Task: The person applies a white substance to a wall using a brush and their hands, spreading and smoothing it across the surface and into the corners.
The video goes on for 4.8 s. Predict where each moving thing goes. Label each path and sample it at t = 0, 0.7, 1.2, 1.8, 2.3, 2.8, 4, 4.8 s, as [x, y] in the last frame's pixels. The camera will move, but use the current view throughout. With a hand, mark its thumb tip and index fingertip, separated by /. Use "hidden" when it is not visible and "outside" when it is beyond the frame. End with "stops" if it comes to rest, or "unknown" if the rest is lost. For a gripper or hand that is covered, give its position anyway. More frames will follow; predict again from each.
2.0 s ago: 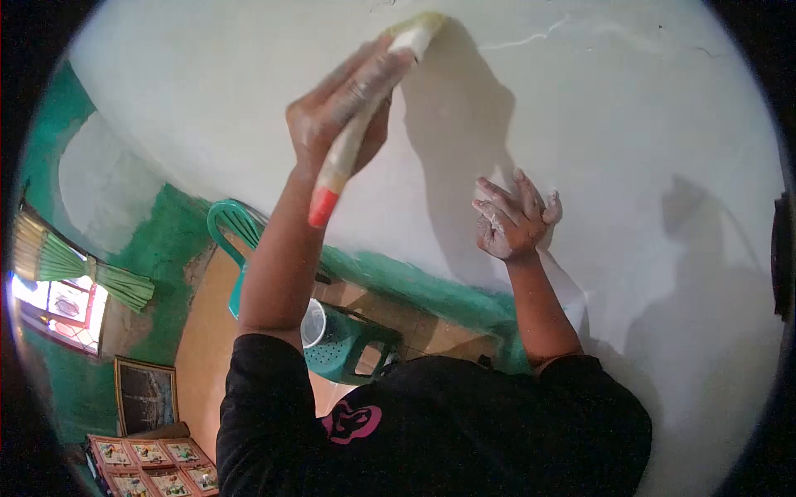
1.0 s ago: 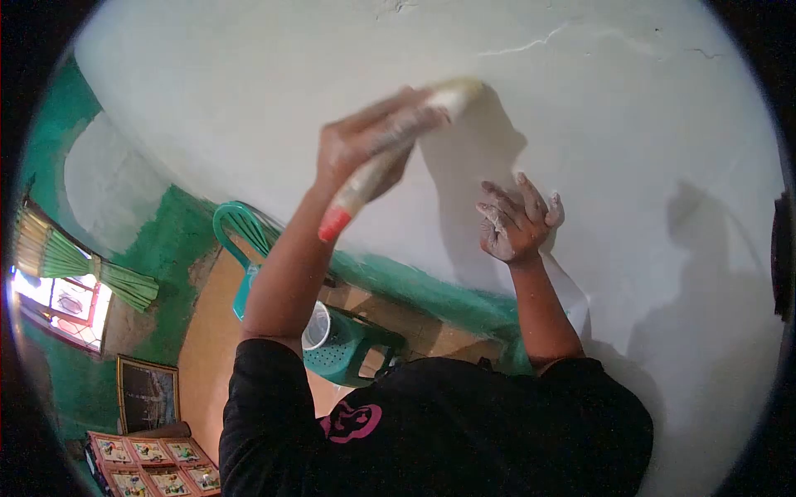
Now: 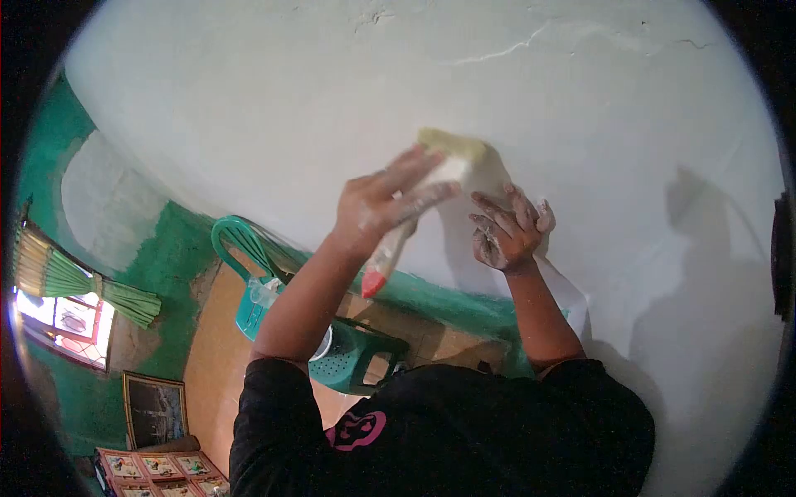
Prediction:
paintbrush with red-tipped wooden handle: [414, 207] [390, 174] [413, 209] [405, 215] [366, 219] [387, 247] [497, 224] [576, 240]
left hand: [413, 190]/[448, 177] [414, 146]/[425, 136] [418, 194]/[455, 183] [415, 200]/[428, 188] [373, 203]/[380, 189] [384, 254]/[400, 242] [356, 180]/[368, 179] [369, 176]/[377, 177]
right hand: [484, 228]/[476, 219] [482, 226]/[476, 221] [483, 224]/[475, 221] [483, 225]/[474, 224] [486, 222]/[475, 226] [464, 230]/[459, 220] [471, 196]/[483, 190] [569, 203]/[582, 193]

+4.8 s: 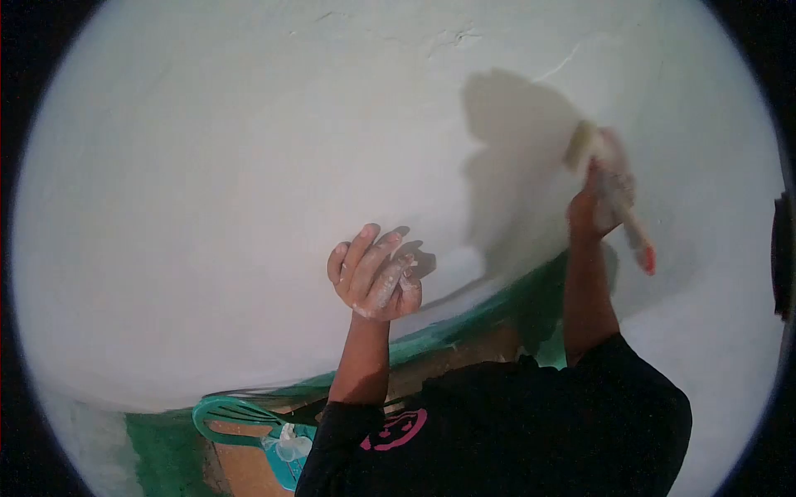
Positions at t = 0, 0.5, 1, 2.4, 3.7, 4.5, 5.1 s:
paintbrush with red-tipped wooden handle: [614, 193] [619, 176] [585, 200] [543, 200] [518, 278] [557, 267] [558, 246]
left hand: [400, 265]/[407, 260] [407, 260]/[410, 242] [406, 261]/[409, 242] [410, 270]/[404, 239] [401, 269]/[391, 236] [401, 271]/[385, 242] [396, 264]/[351, 244]
right hand: [591, 168]/[593, 153] [586, 151]/[597, 130] [538, 189]/[533, 192] [523, 174]/[517, 161] [506, 261]/[523, 246] [567, 260]/[560, 246] [558, 234]/[547, 233]

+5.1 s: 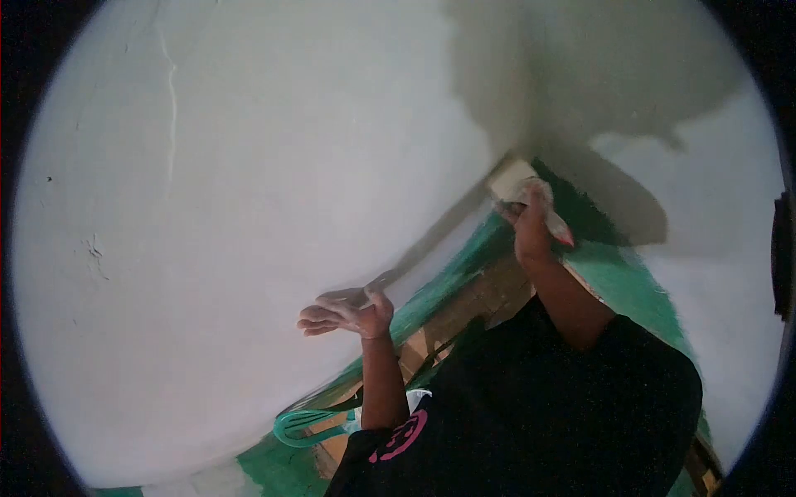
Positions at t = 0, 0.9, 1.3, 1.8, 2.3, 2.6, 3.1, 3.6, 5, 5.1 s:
paintbrush with red-tipped wooden handle: [534, 199] [318, 349] [237, 393] [190, 440] [131, 437] [176, 405] [237, 318] [301, 328] [310, 323] [304, 321]
left hand: [368, 285]/[315, 300] [311, 363]/[279, 340] [249, 415]/[227, 391] [185, 452]/[179, 441] [155, 432]/[159, 421] [166, 412]/[172, 398] [226, 335]/[241, 319] [264, 345]/[278, 326] [282, 328]/[307, 314] [281, 328]/[307, 313]
right hand: [529, 188]/[519, 185] [313, 352]/[316, 342] [230, 393]/[241, 389] [187, 439]/[187, 433] [129, 439]/[130, 433] [173, 406]/[175, 401] [231, 320]/[232, 311] [289, 326]/[290, 318] [303, 326]/[300, 315] [297, 327]/[293, 315]

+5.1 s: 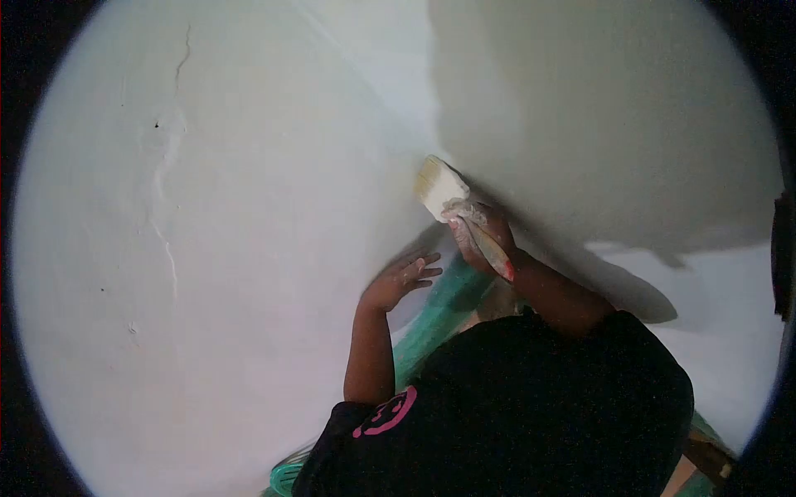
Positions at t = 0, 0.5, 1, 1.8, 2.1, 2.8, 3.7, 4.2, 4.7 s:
paintbrush with red-tipped wooden handle: [460, 214] [468, 237] [449, 207] [410, 229] [386, 211] [294, 250] [146, 226] [71, 287] [157, 348]
left hand: [420, 257]/[432, 253] [400, 259]/[412, 245] [391, 295]/[404, 262] [349, 283]/[332, 273] [308, 303]/[281, 295] [293, 337]/[279, 323] [128, 391]/[96, 397] [122, 386]/[94, 391] [120, 372]/[91, 376]
right hand: [454, 223]/[447, 214] [462, 243]/[455, 237] [435, 210]/[424, 202] [401, 230]/[391, 229] [377, 224]/[362, 217] [276, 250]/[253, 259] [149, 239]/[120, 246] [88, 298]/[74, 307] [149, 356]/[138, 367]

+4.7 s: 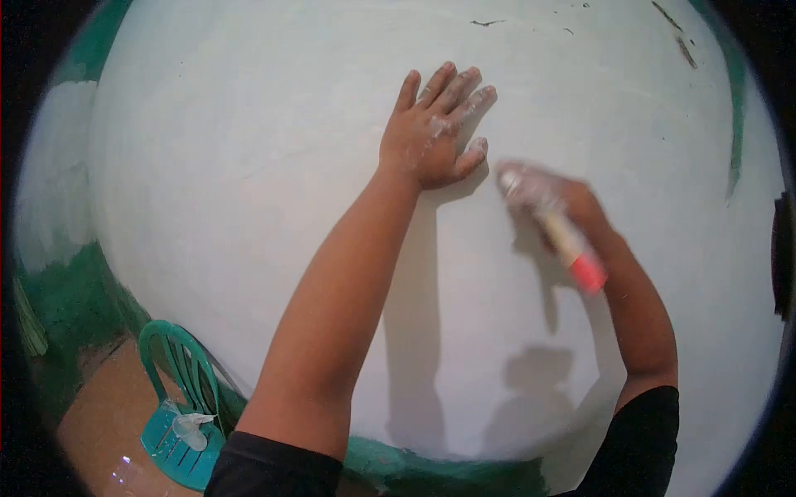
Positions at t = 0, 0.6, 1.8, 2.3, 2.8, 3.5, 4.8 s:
paintbrush with red-tipped wooden handle: [547, 220] [501, 269] [501, 260] [595, 166] [658, 166] [645, 186] [645, 179]
left hand: [467, 129]/[481, 80] [464, 141]/[482, 91] [474, 128]/[485, 78] [481, 131]/[482, 75] [474, 142]/[462, 82] [516, 151]/[507, 82] [539, 248]/[565, 202]
right hand: [523, 197]/[508, 173] [502, 254]/[475, 234] [507, 232]/[490, 218] [590, 153]/[589, 129] [634, 159]/[643, 134] [641, 176]/[642, 156] [623, 174]/[623, 154]

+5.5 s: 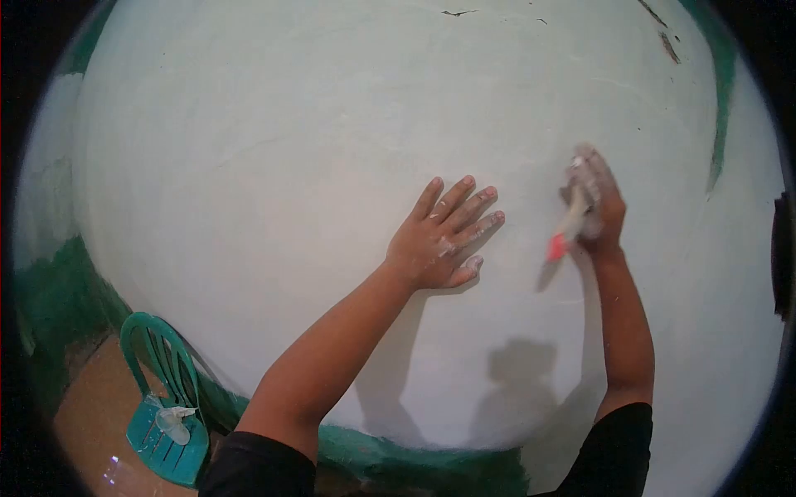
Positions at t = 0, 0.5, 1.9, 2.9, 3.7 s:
paintbrush with red-tipped wooden handle: [573, 209] [578, 210] [570, 236] [503, 352] [562, 334]
left hand: [474, 260]/[499, 216] [475, 261]/[499, 218] [471, 260]/[494, 221] [470, 259]/[495, 223] [460, 312]/[468, 273]
right hand: [558, 198]/[564, 174] [549, 206]/[556, 178] [545, 217]/[548, 199] [493, 324]/[493, 314] [544, 306]/[554, 295]

